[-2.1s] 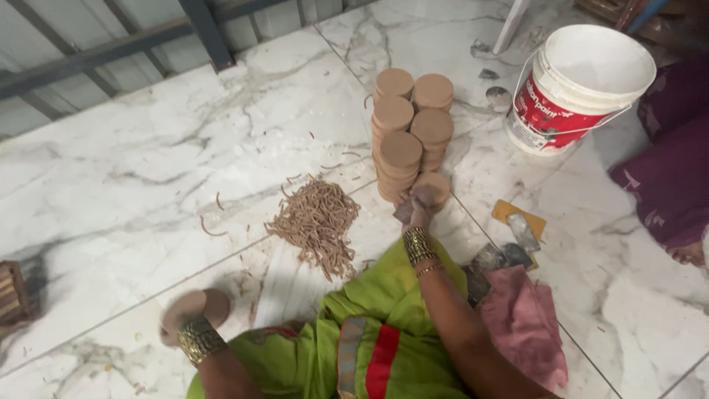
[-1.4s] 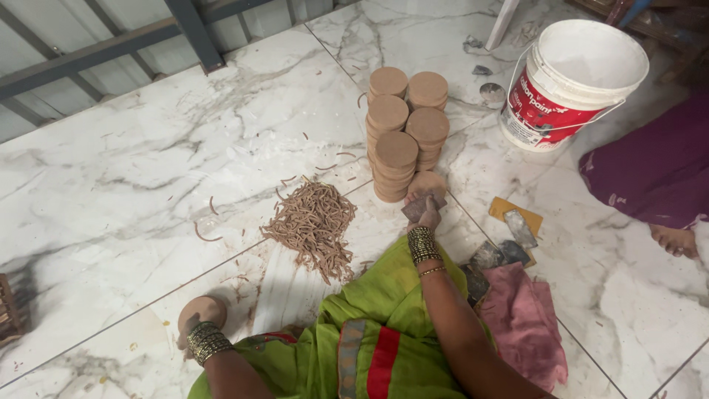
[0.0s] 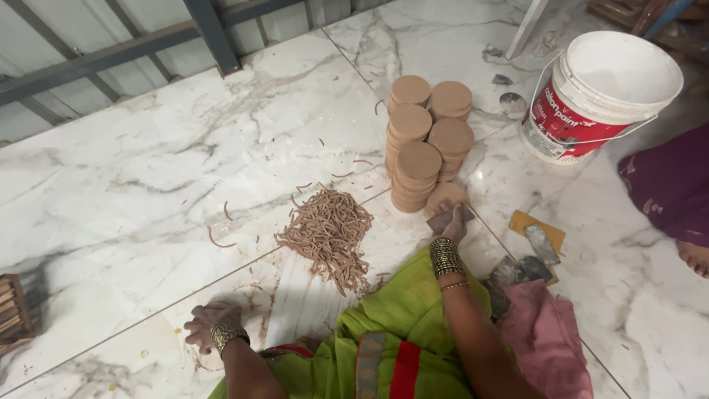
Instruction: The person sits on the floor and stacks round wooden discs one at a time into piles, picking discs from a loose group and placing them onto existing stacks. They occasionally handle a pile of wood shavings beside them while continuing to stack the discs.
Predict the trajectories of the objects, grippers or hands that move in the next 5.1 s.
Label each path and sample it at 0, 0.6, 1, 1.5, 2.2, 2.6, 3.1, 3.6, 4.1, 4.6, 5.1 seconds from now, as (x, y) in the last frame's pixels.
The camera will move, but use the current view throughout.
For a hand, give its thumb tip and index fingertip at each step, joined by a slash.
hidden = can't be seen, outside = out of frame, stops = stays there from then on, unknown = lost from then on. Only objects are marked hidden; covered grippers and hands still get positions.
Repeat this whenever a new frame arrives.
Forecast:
round wooden disc: (448, 199) (448, 199) (448, 199) (448, 199) (448, 199) (448, 199) (448, 199) (447, 198) (338, 231) hidden hidden
small gray sandpaper piece: (448, 218) (448, 218) (451, 210) (450, 211) (468, 197) (477, 205) (474, 208) (479, 209) hidden hidden hidden
left hand: (235, 303)/(194, 310) (235, 301)/(198, 306) (225, 297)/(203, 306) (233, 301)/(202, 307) (255, 298)/(188, 302) (242, 284)/(178, 289) (251, 280)/(190, 284) (255, 270)/(197, 271) (282, 251)/(305, 230) (265, 278)/(279, 237) (258, 271)/(275, 237)
right hand: (462, 196)/(460, 193) (464, 194)/(455, 192) (464, 188)/(443, 188) (459, 191)/(442, 195) (442, 195)/(471, 199) (453, 194)/(464, 200) (453, 202)/(460, 204) (459, 196)/(466, 202) (359, 225)/(361, 222) (276, 296)/(263, 267) (264, 287)/(252, 256)

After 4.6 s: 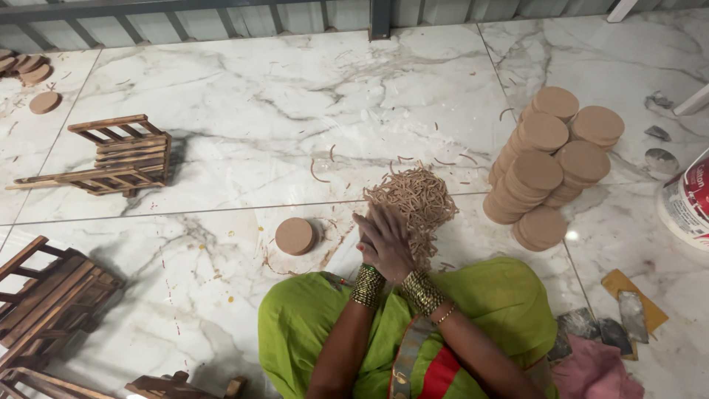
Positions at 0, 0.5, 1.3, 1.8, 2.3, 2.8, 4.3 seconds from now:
round wooden disc: hidden hidden hidden (314, 223) (292, 236) stops
round wooden disc: (543, 226) (543, 226) (543, 226) (543, 226) (543, 226) (543, 226) (475, 218)
left hand: (350, 221)/(374, 193) (346, 213)/(370, 192) (355, 208)/(362, 193) (293, 224)/(301, 223) (288, 240)/(281, 254) (302, 241)/(284, 253) (387, 208)/(391, 206)
right hand: (355, 240)/(356, 210) (349, 227)/(350, 197) (352, 225)/(358, 200) (393, 207)/(389, 199) (426, 201)/(417, 200) (500, 195)/(505, 196) (446, 233)/(478, 203)

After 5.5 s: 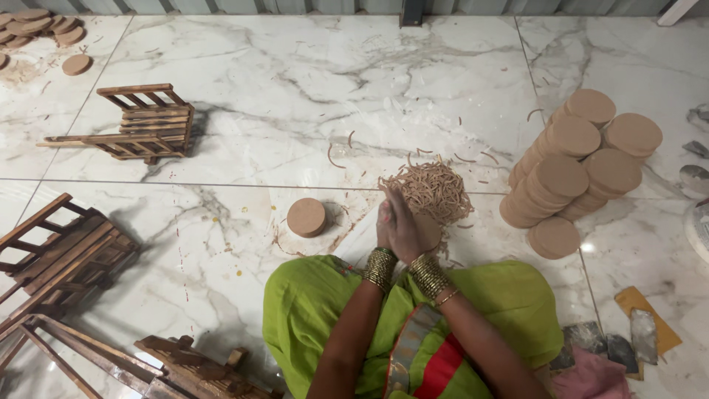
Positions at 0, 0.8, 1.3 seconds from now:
round wooden disc: hidden (386, 210) (295, 198)
small gray sandpaper piece: hidden (404, 224) (465, 220)
left hand: (383, 196)/(398, 184) (373, 194)/(378, 188) (303, 192)/(291, 171)
right hand: (379, 204)/(384, 176) (398, 224)/(394, 203) (457, 209)/(456, 196)

